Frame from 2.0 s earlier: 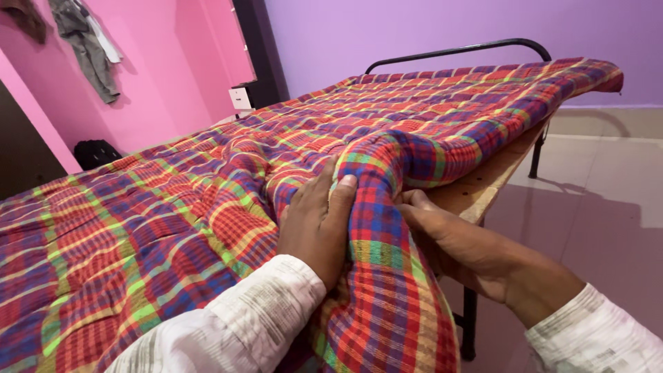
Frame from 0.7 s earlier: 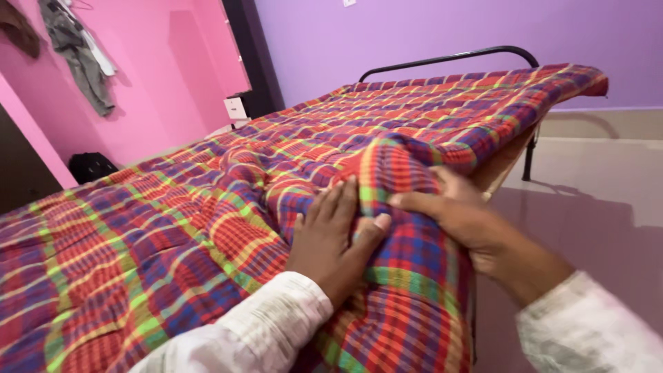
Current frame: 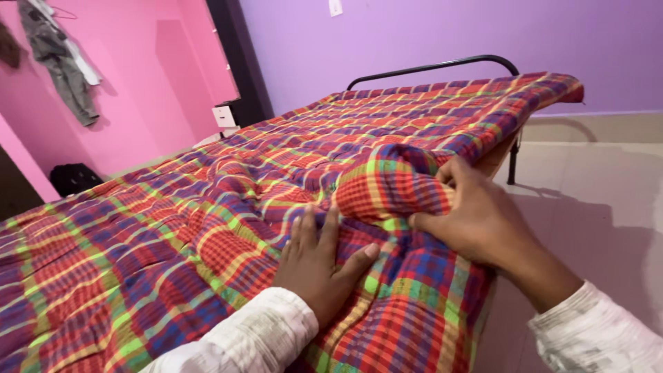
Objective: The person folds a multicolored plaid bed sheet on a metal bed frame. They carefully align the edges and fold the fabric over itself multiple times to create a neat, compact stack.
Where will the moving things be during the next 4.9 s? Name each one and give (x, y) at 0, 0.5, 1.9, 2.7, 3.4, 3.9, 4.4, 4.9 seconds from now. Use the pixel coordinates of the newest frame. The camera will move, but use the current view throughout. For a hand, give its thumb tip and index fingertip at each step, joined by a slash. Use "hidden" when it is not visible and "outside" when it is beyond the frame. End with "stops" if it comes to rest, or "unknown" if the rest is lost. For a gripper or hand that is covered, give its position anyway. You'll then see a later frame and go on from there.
multicolored plaid quilted bed sheet: (280, 186) (279, 188) (292, 209) (338, 201) (295, 187) (275, 179) (296, 160) (332, 144)
left hand: (373, 250)/(330, 204) (372, 249)/(336, 217) (342, 268)/(315, 225) (317, 283)/(330, 259) (348, 233)/(319, 242) (390, 211)/(371, 206) (358, 187)/(355, 177) (359, 173)/(341, 199)
right hand: (410, 226)/(444, 183) (415, 193)/(445, 215) (353, 293)/(355, 269) (407, 302)/(406, 289) (441, 282)/(415, 276) (398, 181)/(392, 143) (370, 188)/(360, 159) (385, 204)/(375, 159)

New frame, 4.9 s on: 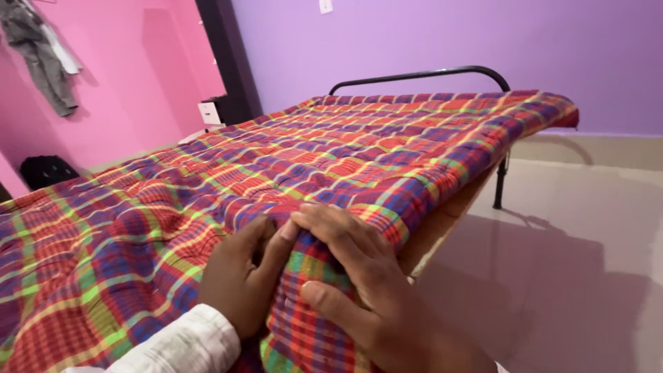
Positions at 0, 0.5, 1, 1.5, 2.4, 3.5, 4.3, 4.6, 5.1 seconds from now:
multicolored plaid quilted bed sheet: (249, 192) (190, 206) (188, 209) (194, 205) (226, 200) (197, 197) (200, 195) (200, 198) (210, 195)
left hand: (292, 227)/(270, 258) (287, 239)/(279, 204) (322, 268)/(325, 223) (321, 260)/(328, 218) (323, 255)/(319, 203) (304, 251)/(268, 198) (315, 254)/(274, 200) (319, 257)/(280, 198) (327, 250)/(288, 193)
right hand: (309, 292)/(303, 219) (359, 284)/(343, 263) (354, 273)/(344, 241) (335, 261)/(326, 265) (332, 246)/(342, 232) (371, 232)/(374, 224) (334, 260)/(337, 253) (399, 212)/(381, 226) (349, 242)/(346, 227)

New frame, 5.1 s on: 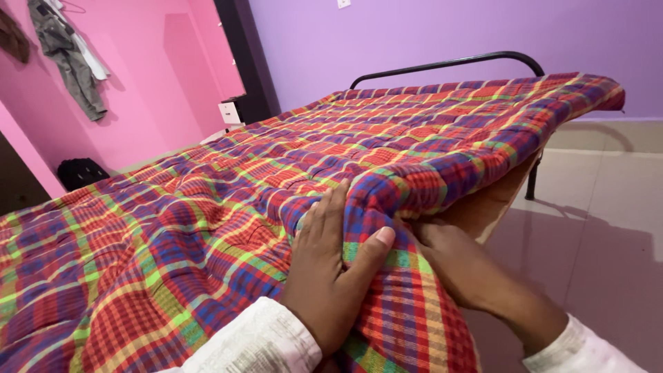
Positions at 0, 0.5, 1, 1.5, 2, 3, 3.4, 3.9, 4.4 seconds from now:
multicolored plaid quilted bed sheet: (264, 184) (267, 186) (267, 186) (261, 189) (261, 199) (297, 210) (333, 220) (342, 196) (307, 169)
left hand: (385, 236)/(339, 181) (394, 243)/(343, 183) (400, 254)/(343, 189) (392, 277)/(344, 200) (334, 260)/(312, 212) (345, 250)/(328, 207) (378, 277)/(350, 210) (392, 278)/(359, 205) (419, 250)/(385, 196)
right hand: (400, 230)/(392, 216) (435, 204)/(431, 205) (409, 214)/(436, 189) (451, 253)/(512, 200) outside/(359, 303) (408, 358)/(376, 305) (424, 330)/(404, 303) (479, 276)/(451, 276) (512, 235)/(488, 211)

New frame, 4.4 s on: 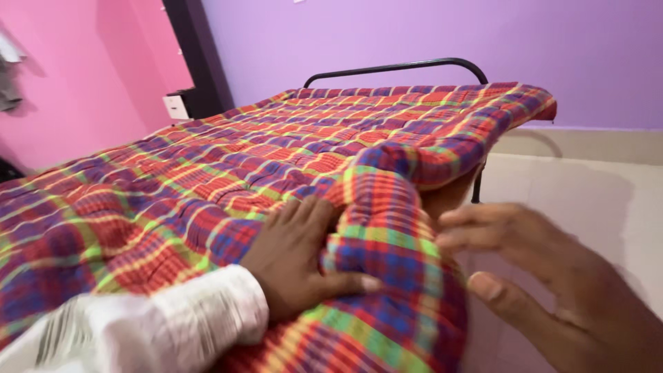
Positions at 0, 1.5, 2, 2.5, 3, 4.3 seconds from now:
multicolored plaid quilted bed sheet: (238, 186) (280, 155) (273, 146) (247, 160) (259, 157) (272, 164)
left hand: (371, 289)/(336, 218) (355, 197)/(340, 203) (360, 183)/(338, 187) (348, 205)/(326, 175) (338, 219)/(319, 189) (371, 229)/(330, 188)
right hand: (477, 280)/(450, 247) (402, 179)/(404, 177) (407, 179)/(404, 206) (401, 194)/(419, 173) (387, 189)/(399, 186) (436, 181)/(429, 167)

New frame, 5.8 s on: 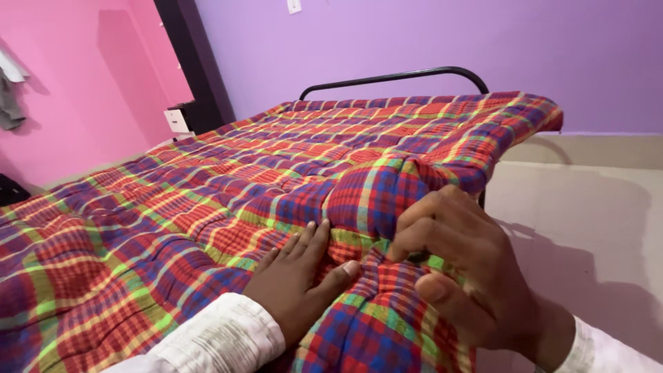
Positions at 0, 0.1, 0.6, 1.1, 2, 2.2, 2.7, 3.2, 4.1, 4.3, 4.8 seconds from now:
multicolored plaid quilted bed sheet: (249, 197) (251, 197) (276, 194) (318, 195) (244, 197) (255, 187) (301, 161) (348, 134) (318, 146) (305, 150) (302, 157)
left hand: (354, 269)/(321, 220) (356, 267)/(324, 218) (380, 262)/(369, 218) (398, 260)/(387, 225) (367, 300)/(352, 252) (361, 292)/(336, 230) (350, 248)/(328, 210) (385, 151)/(384, 156) (397, 181)/(376, 161) (412, 191)/(360, 157) (413, 204)/(352, 163)
right hand: (417, 275)/(407, 256) (388, 288)/(389, 265) (411, 284)/(394, 256) (441, 291)/(416, 254) (371, 208)/(364, 188) (368, 214)/(355, 183) (377, 175)/(372, 192) (400, 182)/(390, 152) (419, 177)/(408, 142) (415, 181)/(420, 147) (410, 205)/(414, 196)

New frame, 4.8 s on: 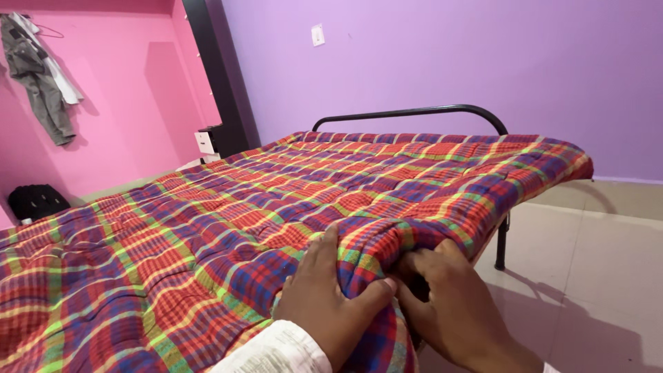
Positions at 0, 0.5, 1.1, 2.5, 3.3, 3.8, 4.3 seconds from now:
multicolored plaid quilted bed sheet: (264, 218) (268, 217) (259, 220) (260, 228) (282, 227) (259, 229) (268, 234)
left hand: (388, 286)/(327, 224) (384, 285)/(330, 221) (373, 266)/(324, 230) (399, 303)/(336, 237) (404, 308)/(357, 230) (381, 321)/(364, 232) (363, 292)/(352, 236)
right hand: (389, 283)/(397, 270) (383, 278)/(380, 271) (381, 291)/(365, 257) (452, 257)/(438, 263) (435, 290)/(461, 274) outside/(356, 355) (417, 366)/(385, 297)

